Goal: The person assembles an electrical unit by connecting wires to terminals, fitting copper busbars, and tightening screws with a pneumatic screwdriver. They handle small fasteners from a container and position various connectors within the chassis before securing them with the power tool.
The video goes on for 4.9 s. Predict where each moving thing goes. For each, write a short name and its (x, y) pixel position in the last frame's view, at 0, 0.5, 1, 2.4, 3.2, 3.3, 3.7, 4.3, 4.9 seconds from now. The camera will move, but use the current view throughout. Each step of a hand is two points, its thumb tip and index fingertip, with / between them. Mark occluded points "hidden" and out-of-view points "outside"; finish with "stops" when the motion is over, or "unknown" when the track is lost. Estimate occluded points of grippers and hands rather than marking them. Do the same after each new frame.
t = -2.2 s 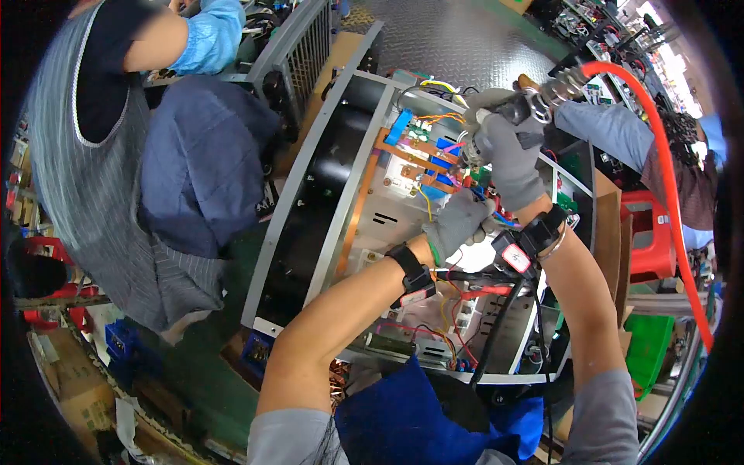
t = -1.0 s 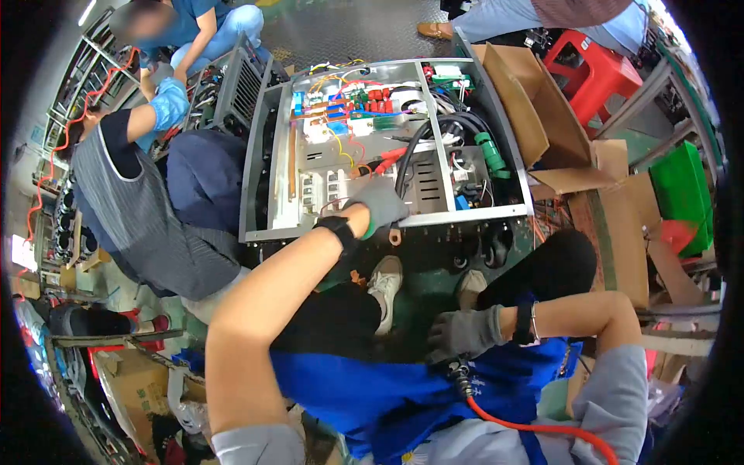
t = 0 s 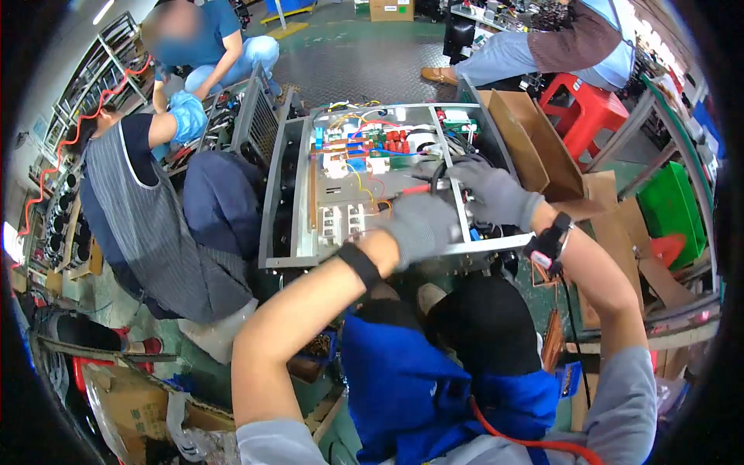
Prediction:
thick black cable with copper lug: (436, 181) (393, 163) (420, 112) (401, 208) (401, 208) (401, 208) (401, 208) (406, 195) (393, 205)
thick black cable with copper lug: (401, 195) (401, 195) (401, 195) (389, 204) (389, 141) (389, 141) (402, 152) (422, 155) (402, 171)
left hand: (451, 238)/(434, 233) (366, 133)/(360, 139) (388, 109)/(390, 104) (308, 182)/(290, 164) (302, 220)/(280, 204) (301, 218)/(279, 203) (386, 125)/(389, 141) (415, 118)/(409, 121) (379, 137)/(380, 140)
right hand: (470, 204)/(451, 173) (397, 170)/(398, 162) (429, 120)/(423, 132) (399, 199)/(395, 193) (391, 150)/(395, 151) (389, 152)/(396, 153) (402, 153)/(404, 144) (478, 153)/(479, 156) (471, 156)/(473, 159)

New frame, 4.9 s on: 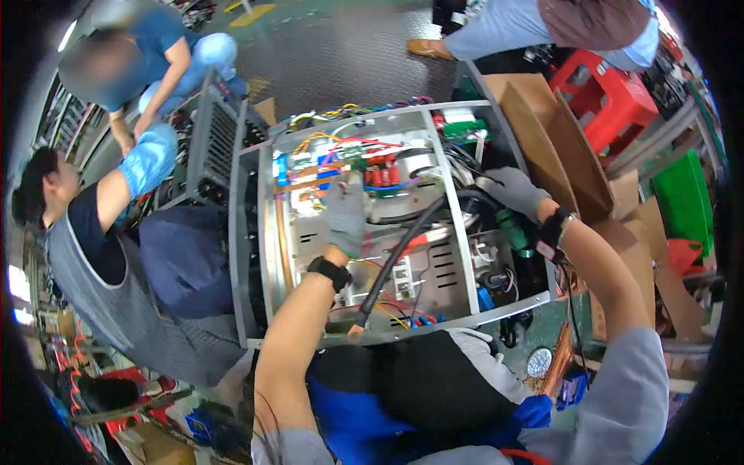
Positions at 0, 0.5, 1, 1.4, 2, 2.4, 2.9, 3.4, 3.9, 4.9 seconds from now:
thick black cable with copper lug: (391, 220) (405, 199) (383, 201) (379, 196) (361, 184) (370, 214) (363, 224) stops
left hand: (354, 175)/(357, 177) (391, 147)/(390, 140) (363, 148)/(368, 153) (376, 165)/(361, 144) (268, 279)/(223, 264) (193, 326)/(198, 318) (295, 393)/(288, 393) (295, 398)/(295, 400) (293, 377)/(278, 378) (306, 379)/(299, 375)
right hand: (482, 185)/(484, 184) (455, 188)/(462, 186) (411, 191)/(409, 173) (375, 201)/(382, 200) (379, 211)/(381, 202) (365, 196)/(374, 191) (318, 268)/(347, 249) (339, 312)/(339, 297) (344, 314)/(342, 300) (331, 411)/(315, 401)

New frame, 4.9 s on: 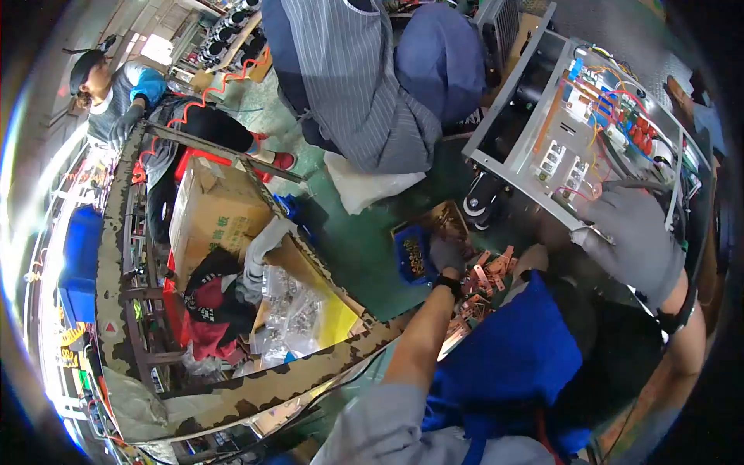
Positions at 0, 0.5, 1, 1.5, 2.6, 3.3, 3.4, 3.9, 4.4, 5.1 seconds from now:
left hand: (458, 236)/(452, 229) (483, 200)/(487, 196) (475, 211)/(482, 219) (467, 223)/(464, 225) (526, 372)/(530, 359) (635, 415)/(649, 400) unknown
right hand: (587, 240)/(592, 216) (506, 209)/(502, 190) (502, 214)/(504, 203) (493, 207)/(492, 196) (610, 388)/(594, 381) unknown

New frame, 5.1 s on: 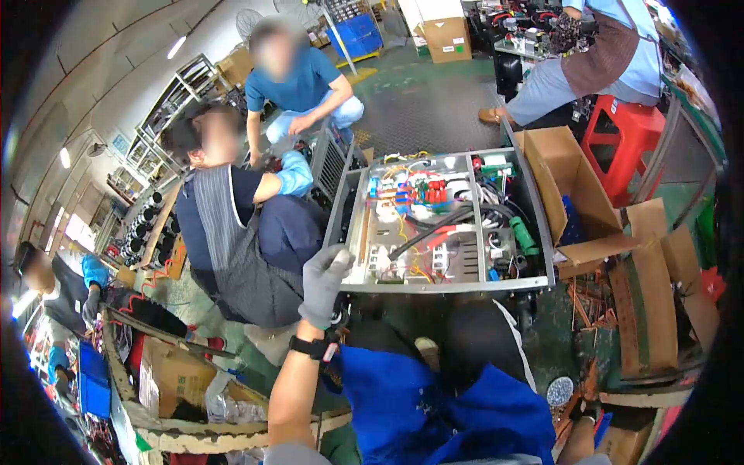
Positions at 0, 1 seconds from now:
left hand: (346, 257)/(350, 253) (324, 263)/(321, 252)
right hand: (564, 368)/(568, 367) (430, 212)/(430, 207)

